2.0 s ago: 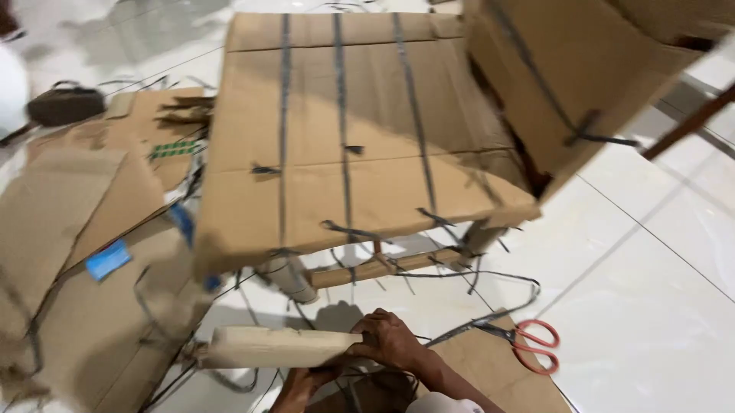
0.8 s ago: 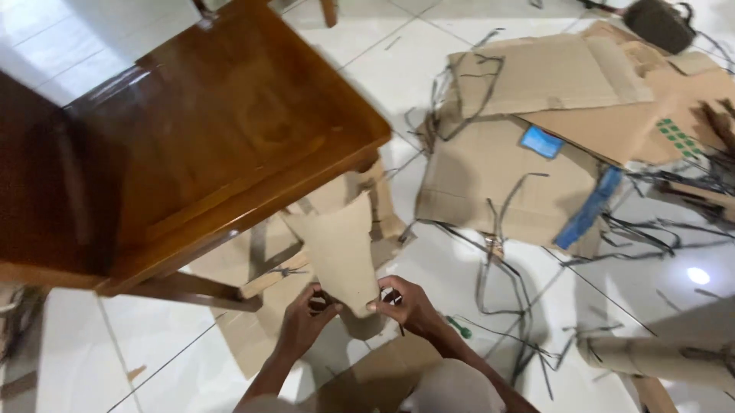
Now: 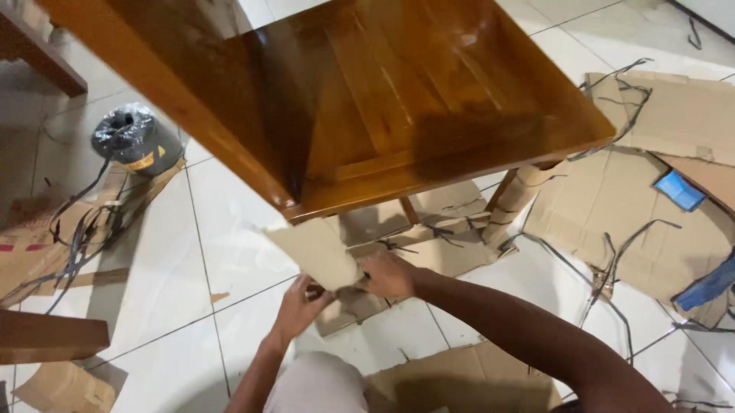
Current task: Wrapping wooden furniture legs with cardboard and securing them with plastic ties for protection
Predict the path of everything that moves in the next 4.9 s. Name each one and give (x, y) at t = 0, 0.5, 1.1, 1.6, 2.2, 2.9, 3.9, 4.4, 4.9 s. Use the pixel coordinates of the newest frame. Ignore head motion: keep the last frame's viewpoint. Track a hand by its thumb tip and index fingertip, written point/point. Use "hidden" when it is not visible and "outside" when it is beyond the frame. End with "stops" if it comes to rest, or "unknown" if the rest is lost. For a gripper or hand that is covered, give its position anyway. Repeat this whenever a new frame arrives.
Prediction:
curled cardboard wrap piece: (322, 255) (322, 240) (318, 240) (326, 236) (362, 213) (371, 209) (388, 215) stops
short black plastic tie: hidden hidden hidden hidden (416, 215) (431, 215) (403, 226) (407, 223) (406, 219)
left hand: (335, 297)/(323, 275) (337, 255)/(318, 226) (349, 241)/(331, 221) (345, 233)/(329, 218) (380, 211)/(351, 196) (379, 210)/(341, 183) (398, 222)/(367, 202) (369, 214)/(383, 199) (405, 225)/(369, 188)
right hand: (354, 294)/(366, 283) (342, 262)/(354, 255) (365, 249)/(363, 250) (423, 261)/(409, 234) (428, 209)/(427, 203) (449, 215)/(457, 210) (389, 224)/(399, 211) (401, 226)/(418, 222) (395, 225)/(401, 225)

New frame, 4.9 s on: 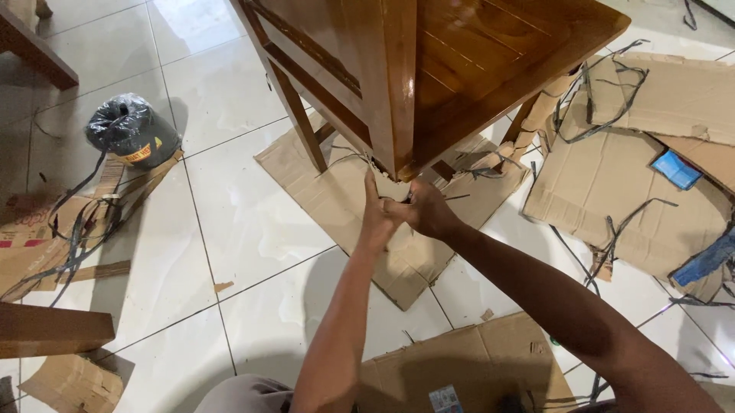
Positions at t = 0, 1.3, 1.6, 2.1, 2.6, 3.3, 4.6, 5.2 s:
short black plastic tie: (402, 201) (379, 209) (381, 207) (394, 208) (399, 212) (406, 201) (394, 204) (393, 199)
left hand: (401, 208)/(364, 171) (379, 192)/(377, 194) (377, 190)/(375, 190) (387, 200)/(384, 201) (389, 202)/(391, 202) (397, 198)/(401, 198) (396, 200)/(399, 199) (391, 202)/(392, 207)
right hand: (392, 206)/(398, 207) (389, 212)/(417, 201) (396, 206)/(418, 200) (397, 201)/(403, 196) (405, 199)/(407, 205) (411, 207)/(416, 209) (411, 217)/(402, 218) (406, 205)/(400, 203)

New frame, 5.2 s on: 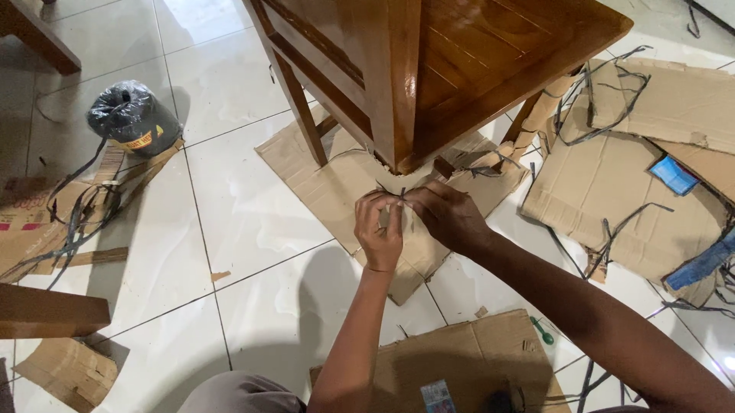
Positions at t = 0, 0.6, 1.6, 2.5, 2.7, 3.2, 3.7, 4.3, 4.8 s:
left hand: (397, 198)/(397, 202) (404, 205)/(400, 204) (381, 193)/(386, 197) (369, 188)/(371, 194) (369, 188)/(368, 193) (374, 196)/(386, 201) (392, 200)/(382, 198) (390, 200)/(369, 197) (393, 203)/(368, 192)
right hand: (411, 201)/(406, 199) (405, 203)/(403, 202) (423, 204)/(427, 210) (418, 206)/(432, 217) (413, 208)/(427, 217) (423, 200)/(424, 208) (428, 201)/(405, 199) (409, 210)/(399, 209) (403, 207)/(399, 206)

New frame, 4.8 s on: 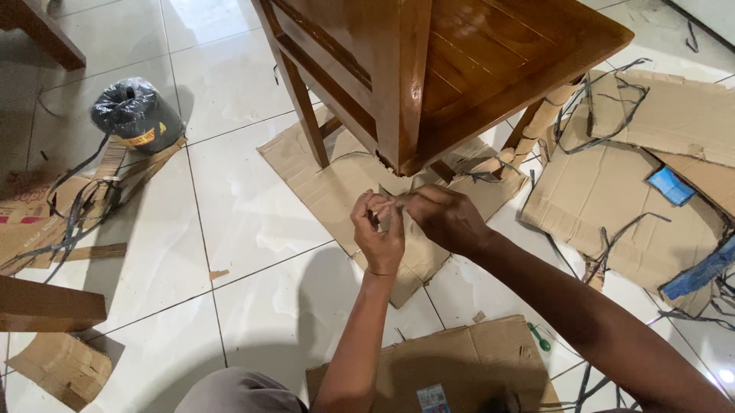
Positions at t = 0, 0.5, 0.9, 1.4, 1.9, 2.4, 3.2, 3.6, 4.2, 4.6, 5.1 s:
curled cardboard wrap piece: (397, 187) (397, 187) (397, 187) (397, 187) (397, 187) (397, 187) (397, 187) (397, 187) (394, 201) stops
short black plastic tie: (393, 197) (392, 194) (393, 195) (396, 196) (395, 196) (397, 199) (398, 204) (400, 203) (397, 180) stops
left hand: (395, 203)/(372, 192) (395, 204)/(371, 192) (396, 205)/(374, 192) (399, 206)/(399, 208) (395, 205)/(396, 202) (386, 201)/(388, 201) (386, 197)/(386, 199) (384, 195)/(386, 198) (410, 220)/(385, 192) (417, 222)/(397, 198) (416, 221)/(399, 196)
right hand: (406, 207)/(402, 207) (403, 205)/(411, 207) (403, 209)/(405, 206) (408, 206)/(406, 202) (403, 206)/(399, 201) (412, 204)/(407, 201) (406, 210)/(416, 219) (406, 218)/(415, 225) (413, 248)/(408, 221) (399, 249)/(408, 224) (393, 237)/(400, 227)

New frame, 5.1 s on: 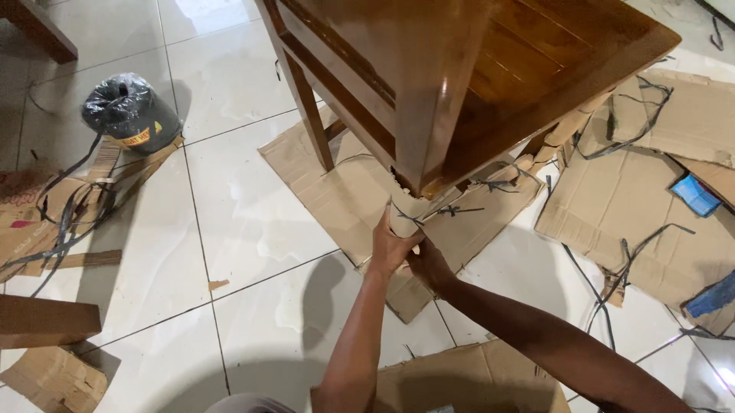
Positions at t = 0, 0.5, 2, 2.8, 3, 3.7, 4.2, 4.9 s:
curled cardboard wrap piece: (407, 218) (409, 220) (455, 216) (468, 229) stops
varnished wooden chair: (448, 89) (454, 96) (492, 91) (423, 93) stops
long black plastic tie: (597, 296) (597, 296) (597, 296) (597, 296) (639, 334) (602, 304) (622, 319) (660, 362)
left hand: (424, 236)/(406, 209) (430, 235)/(410, 215) (479, 235)/(452, 218) (461, 271)/(418, 260) (470, 286)/(450, 278) (524, 318)/(521, 312) (534, 337)/(526, 334) (552, 382)/(538, 360)
right hand: (400, 252)/(407, 240) (407, 256)/(405, 249) (459, 249)/(450, 239) (533, 313)/(530, 298) (577, 307)/(580, 300) (534, 338)/(525, 331) (545, 297)/(547, 294) (602, 351)/(602, 349)

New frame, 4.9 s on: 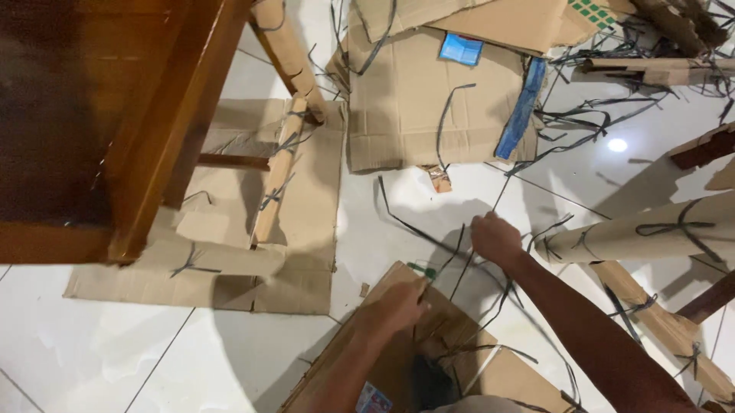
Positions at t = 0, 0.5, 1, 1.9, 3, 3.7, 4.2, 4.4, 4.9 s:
long black plastic tie: (459, 255) (475, 253) stops
knotted black plastic tie: (551, 149) (551, 149) (551, 149) (544, 170) (568, 119) (588, 125) stops
bunch of black plastic ties: (568, 63) (568, 63) (568, 63) (568, 63) (568, 63) (568, 63) (568, 63) (570, 70) (561, 93)
left hand: (433, 302)/(421, 287) (451, 322)/(456, 292) (461, 287)/(468, 267) (436, 260)/(440, 245) (483, 188)/(482, 153) (483, 187)/(475, 158) (479, 197)/(470, 169) (479, 193)/(470, 170) (477, 185)/(472, 156)
right hand: (473, 235)/(474, 232) (501, 197)/(514, 182) (485, 250)/(492, 230) (517, 185)/(528, 181) (549, 108)/(551, 104) (559, 90)/(559, 79) (542, 50)/(558, 50) (551, 61)/(565, 57) (558, 97)/(551, 93)

